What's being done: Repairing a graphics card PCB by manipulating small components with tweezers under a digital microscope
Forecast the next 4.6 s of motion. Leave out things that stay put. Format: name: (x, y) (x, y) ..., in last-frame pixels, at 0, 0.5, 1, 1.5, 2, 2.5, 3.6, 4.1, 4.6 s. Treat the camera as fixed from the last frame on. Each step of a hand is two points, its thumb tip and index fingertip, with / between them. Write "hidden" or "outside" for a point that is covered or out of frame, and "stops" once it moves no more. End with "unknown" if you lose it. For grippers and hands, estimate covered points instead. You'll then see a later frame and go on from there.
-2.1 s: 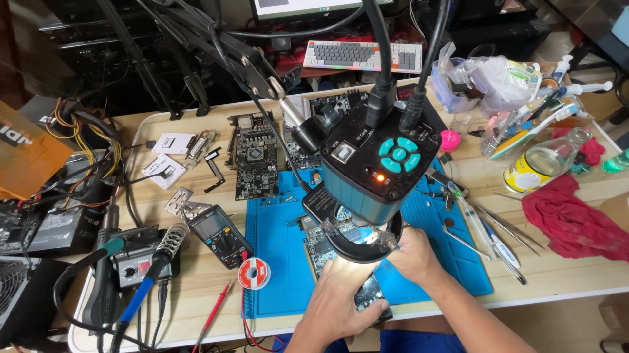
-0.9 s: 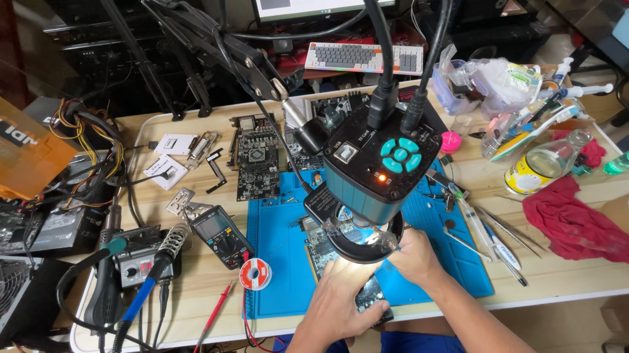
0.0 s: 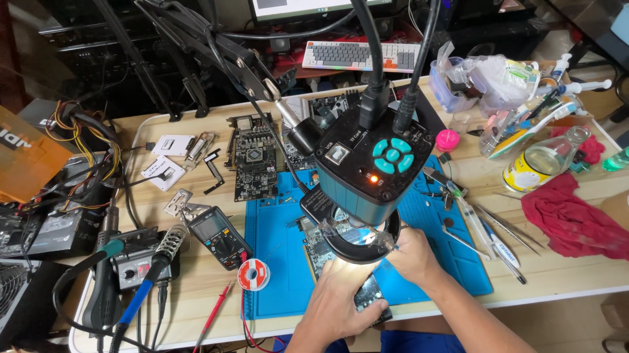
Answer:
left hand: (384, 303)/(383, 256) (383, 303)/(382, 257) (383, 302)/(382, 255) (383, 303)/(382, 256) (383, 302)/(382, 256) (383, 302)/(382, 256) (376, 296)/(377, 267) stops
right hand: (377, 242)/(373, 233) (377, 242)/(369, 231) (382, 245)/(374, 232) (377, 242)/(371, 230) (378, 243)/(372, 232) (379, 242)/(376, 234) (378, 246)/(377, 246) (379, 246)/(388, 252) (375, 245)/(370, 240)

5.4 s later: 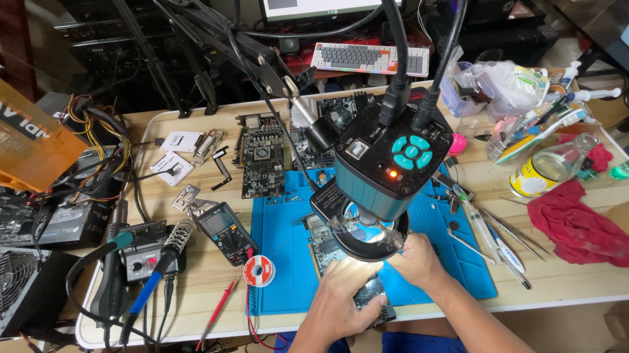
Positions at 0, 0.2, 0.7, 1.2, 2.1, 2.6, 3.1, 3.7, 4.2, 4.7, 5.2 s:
right hand: (380, 246)/(378, 245) (379, 246)/(377, 249) (379, 246)/(373, 239) (385, 242)/(378, 231) (385, 245)/(380, 235) (384, 245)/(379, 232) (380, 245)/(376, 232) (380, 243)/(375, 231) (382, 245)/(375, 237) (381, 246)/(374, 240) (382, 245)/(380, 236)

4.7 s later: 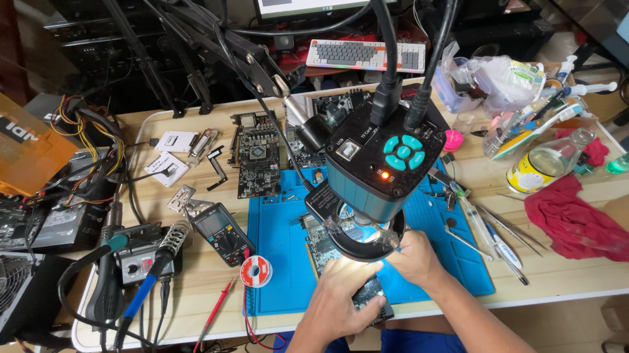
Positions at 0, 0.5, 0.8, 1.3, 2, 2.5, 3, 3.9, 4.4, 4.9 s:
left hand: (381, 298)/(380, 268) (383, 302)/(384, 265) (384, 301)/(385, 264) (383, 300)/(385, 265) (383, 300)/(384, 264) (384, 301)/(384, 265) (369, 284)/(371, 267) stops

